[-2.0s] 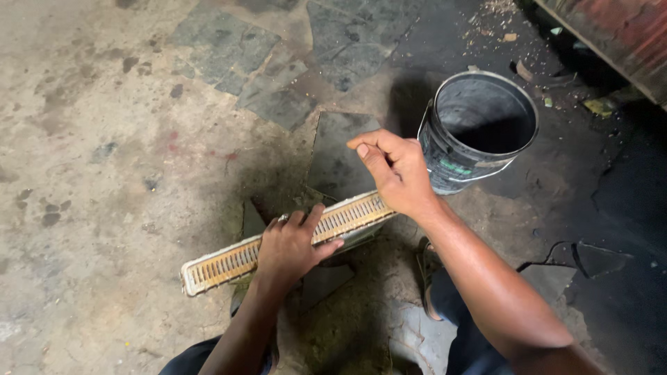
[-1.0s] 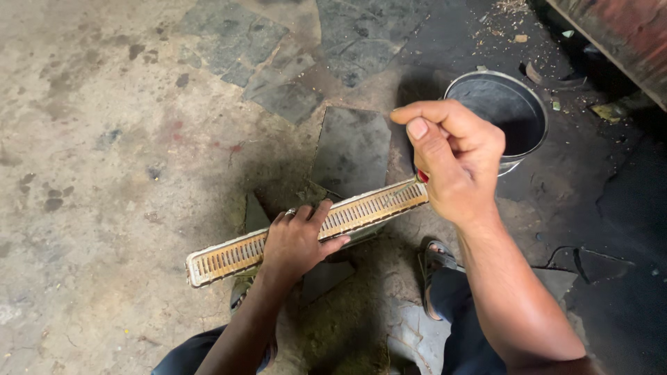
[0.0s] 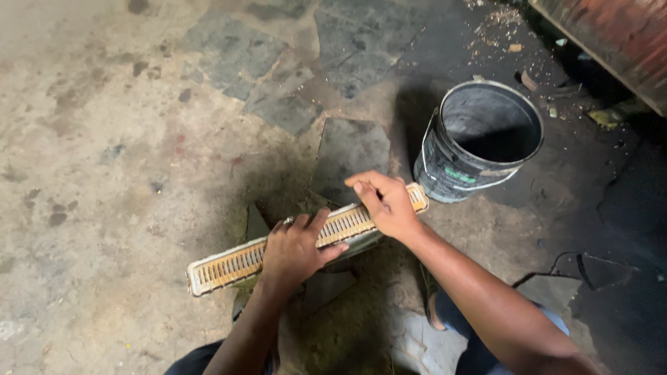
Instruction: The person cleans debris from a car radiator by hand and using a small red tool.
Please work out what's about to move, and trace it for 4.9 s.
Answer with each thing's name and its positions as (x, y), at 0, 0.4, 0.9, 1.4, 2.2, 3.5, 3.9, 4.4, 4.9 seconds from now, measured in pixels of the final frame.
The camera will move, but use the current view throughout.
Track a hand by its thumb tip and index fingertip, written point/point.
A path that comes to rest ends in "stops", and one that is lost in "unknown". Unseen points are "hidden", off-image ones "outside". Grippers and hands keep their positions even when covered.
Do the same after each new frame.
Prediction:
right hand: (358, 187)/(350, 185) (361, 179)/(352, 178) (369, 168)/(360, 171) (365, 170)/(355, 170) (558, 130)/(523, 123) (555, 139)/(522, 133) (552, 138)/(518, 135) (552, 145)/(518, 140) (560, 124)/(529, 120)

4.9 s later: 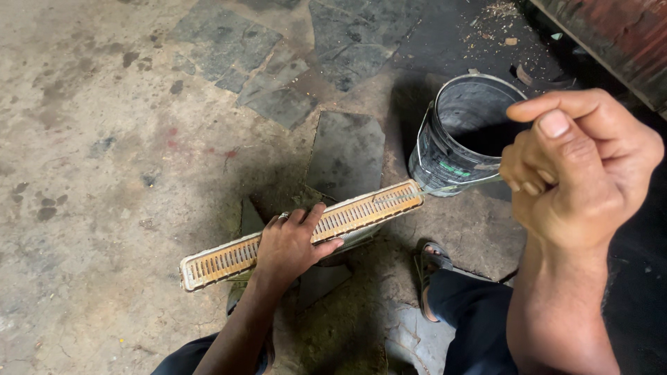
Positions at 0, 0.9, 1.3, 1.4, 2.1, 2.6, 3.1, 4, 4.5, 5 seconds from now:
thin metal cleaning rod with red handle: (459, 185) (395, 188) hidden hidden hidden hidden (395, 180) (405, 185) (397, 187) (391, 189)
right hand: (557, 116)/(525, 112) (393, 140)/(377, 139) (377, 158)/(365, 160) (375, 163)/(365, 166) (388, 154)/(376, 159) (352, 180)/(346, 187) (401, 121)/(384, 131) (410, 136)/(393, 141) (350, 178)/(344, 182) (385, 139)/(373, 144)

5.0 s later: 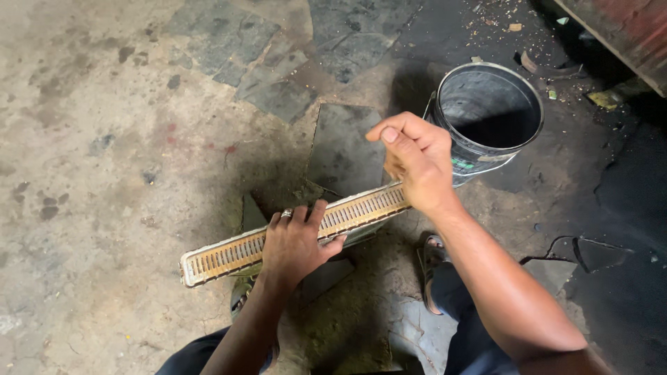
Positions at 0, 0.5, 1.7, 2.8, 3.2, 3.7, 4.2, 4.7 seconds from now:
car radiator core: (304, 230) (304, 230) (304, 230) (280, 239) stops
thin metal cleaning rod with red handle: (392, 186) hidden hidden hidden hidden (361, 191) hidden hidden
left hand: (341, 238)/(322, 202) (340, 238)/(321, 202) (340, 239)/(322, 201) (319, 246)/(302, 205) stops
right hand: (386, 134)/(373, 140) (351, 170)/(345, 177) (354, 170)/(346, 175) (343, 153)/(334, 161) (324, 178)/(318, 183) (352, 126)/(341, 132) (326, 177)/(319, 181) (326, 150)/(320, 152)

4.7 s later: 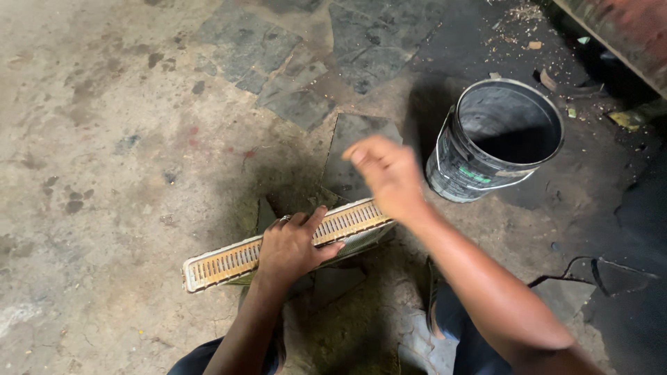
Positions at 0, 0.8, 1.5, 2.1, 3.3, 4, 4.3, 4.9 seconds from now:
right hand: (356, 156)/(349, 158) (550, 129)/(518, 127) (561, 137)/(523, 136) (547, 139)/(510, 137) (361, 159)/(352, 162) (347, 180)/(340, 183) (372, 156)/(362, 164) (353, 187)/(346, 190)

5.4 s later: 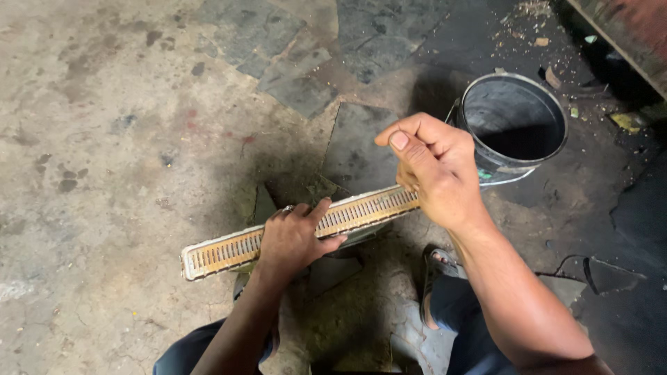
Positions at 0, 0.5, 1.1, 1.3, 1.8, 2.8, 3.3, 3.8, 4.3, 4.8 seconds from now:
right hand: (395, 135)/(383, 141) (363, 161)/(356, 165) (354, 169)/(347, 172) (375, 150)/(365, 153) (350, 176)/(344, 180) (393, 143)/(383, 148) (353, 178)/(348, 180) (380, 147)/(366, 149) (351, 177)/(346, 179) (391, 146)/(377, 151)

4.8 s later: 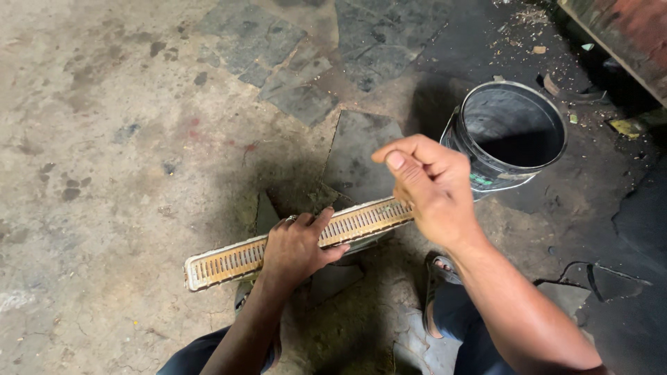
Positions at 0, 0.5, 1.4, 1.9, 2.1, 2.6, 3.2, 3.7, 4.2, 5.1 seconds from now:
thin metal cleaning rod with red handle: (392, 207) hidden hidden hidden hidden (458, 219) (456, 217) (455, 218) (416, 216) hidden
right hand: (394, 159)/(380, 163) (368, 176)/(361, 180) (366, 168)/(358, 172) (369, 164)/(362, 168) (489, 152)/(480, 140) (582, 164)/(542, 160) (578, 165)/(538, 160) (568, 165)/(533, 158) (452, 159)/(431, 162) (360, 181)/(352, 182)

